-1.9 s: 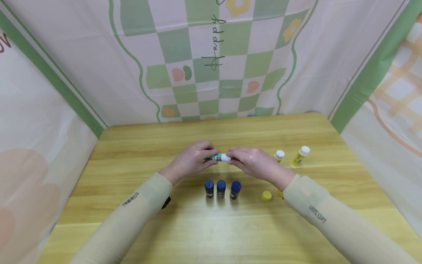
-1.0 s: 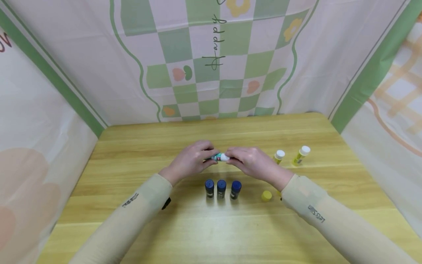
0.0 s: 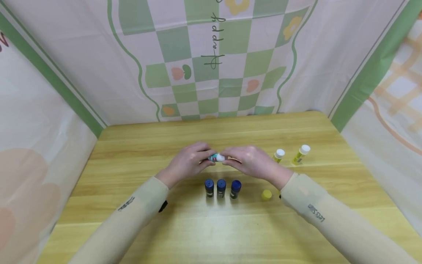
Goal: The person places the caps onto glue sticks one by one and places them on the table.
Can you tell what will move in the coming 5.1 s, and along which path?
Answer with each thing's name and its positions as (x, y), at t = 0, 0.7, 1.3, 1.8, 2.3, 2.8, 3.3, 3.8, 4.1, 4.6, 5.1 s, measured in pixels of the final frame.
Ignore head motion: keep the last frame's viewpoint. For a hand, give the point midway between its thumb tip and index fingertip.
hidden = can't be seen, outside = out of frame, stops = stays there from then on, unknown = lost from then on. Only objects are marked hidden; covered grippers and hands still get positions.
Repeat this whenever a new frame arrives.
green glue stick with white cap: (216, 158) (198, 159) (189, 175) (189, 181) (190, 184) (191, 186) (191, 187) (191, 188) (193, 189) (194, 192) (196, 193)
yellow glue stick cap: hidden (281, 190) (281, 190) (281, 190) (282, 189) (277, 185) (266, 174) (254, 163) (249, 159) (237, 155) (229, 156)
yellow glue stick cap: (266, 194) (266, 194) (266, 194) (266, 194) (266, 194) (266, 195) (256, 184) (244, 175) (238, 171) (230, 168) (227, 167)
left hand: (224, 159) (209, 163) (201, 178) (200, 184) (201, 187) (202, 188) (203, 189) (203, 191) (204, 192) (206, 195) (201, 185)
right hand: (231, 159) (255, 161) (282, 186) (281, 194) (294, 206) (283, 210) (270, 197) (258, 185) (252, 181) (244, 177) (245, 169)

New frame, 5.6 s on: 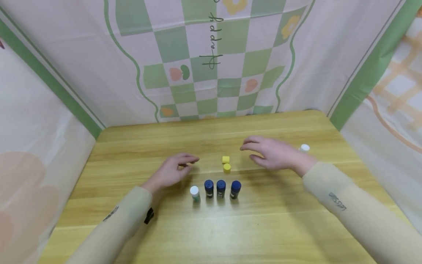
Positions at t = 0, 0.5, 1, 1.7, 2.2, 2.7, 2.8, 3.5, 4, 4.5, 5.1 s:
yellow glue stick cap: (226, 159) (226, 159) (226, 159) (226, 159) (226, 161) (222, 161) (221, 162) (213, 163) (211, 163) (210, 163) (204, 159)
yellow glue stick: (303, 150) (303, 150) (303, 150) (303, 150) (300, 154) (299, 155) (299, 155) (300, 156) (303, 153) (305, 144) (299, 135)
left hand: (204, 164) (213, 160) (218, 157) (228, 158) (229, 163) (228, 163) (228, 163) (222, 165) (220, 164) (221, 163) (215, 160)
right hand: (254, 154) (280, 141) (304, 140) (309, 150) (309, 152) (308, 152) (308, 152) (308, 155) (310, 153) (312, 143) (303, 139)

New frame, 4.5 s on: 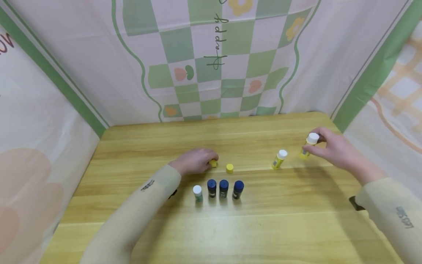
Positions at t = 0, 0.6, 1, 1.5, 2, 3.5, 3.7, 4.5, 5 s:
yellow glue stick cap: (213, 163) (207, 159) (210, 152) (217, 146) (223, 141) (232, 145) stops
yellow glue stick: (309, 145) (304, 136) (287, 135) (275, 134) (260, 140) (248, 147) stops
left hand: (223, 163) (218, 160) (221, 153) (226, 147) (233, 142) (242, 146) stops
right hand: (316, 144) (306, 140) (293, 140) (279, 137) (264, 144) (249, 151) stops

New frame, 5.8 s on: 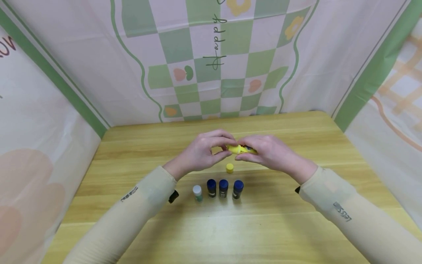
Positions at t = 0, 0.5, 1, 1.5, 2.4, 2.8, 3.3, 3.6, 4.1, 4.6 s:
yellow glue stick cap: (233, 149) (233, 150) (233, 150) (222, 148) (183, 158) (178, 173) (179, 183) (182, 187) (184, 188) hidden
yellow glue stick: (245, 150) (245, 150) (244, 151) (234, 151) (192, 165) (185, 180) (185, 191) (186, 194) (187, 195) (187, 197)
left hand: (243, 150) (244, 151) (244, 151) (235, 149) (196, 161) (192, 176) (192, 186) (193, 189) (196, 191) (205, 183)
right hand: (245, 153) (245, 154) (244, 154) (243, 153) (279, 145) (283, 149) (285, 153) (285, 156) stops

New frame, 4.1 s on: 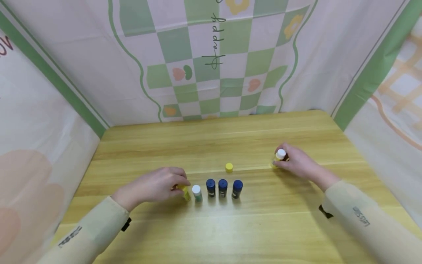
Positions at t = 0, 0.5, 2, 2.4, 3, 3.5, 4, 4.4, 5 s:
yellow glue stick cap: (229, 168) (229, 168) (229, 168) hidden hidden hidden (219, 161) (220, 152) (228, 144)
yellow glue stick: (278, 158) (278, 157) (273, 150) (274, 151) (274, 151) (273, 154) (267, 154) (264, 153) (264, 150)
left hand: (195, 191) (205, 182) (246, 162) (247, 171) (236, 176) (227, 173) (226, 163) (230, 156) (240, 147)
right hand: (284, 159) (284, 159) (279, 153) (279, 154) (280, 155) (278, 158) (274, 158) (271, 158) (270, 153)

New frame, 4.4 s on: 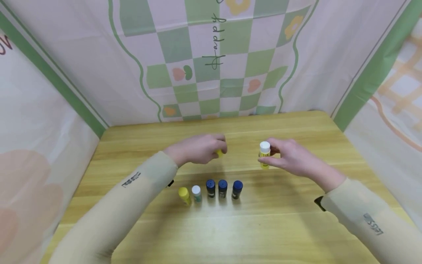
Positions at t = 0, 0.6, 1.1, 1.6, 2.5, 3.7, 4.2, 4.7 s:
yellow glue stick cap: (220, 153) (228, 145) (231, 143) (234, 146) (237, 150) stops
yellow glue stick: (264, 154) (264, 151) (261, 150) (257, 152) (254, 155) (251, 156) stops
left hand: (230, 156) (241, 148) (243, 145) (246, 148) (248, 152) stops
right hand: (271, 158) (270, 154) (264, 153) (259, 156) (255, 159) (253, 160) stops

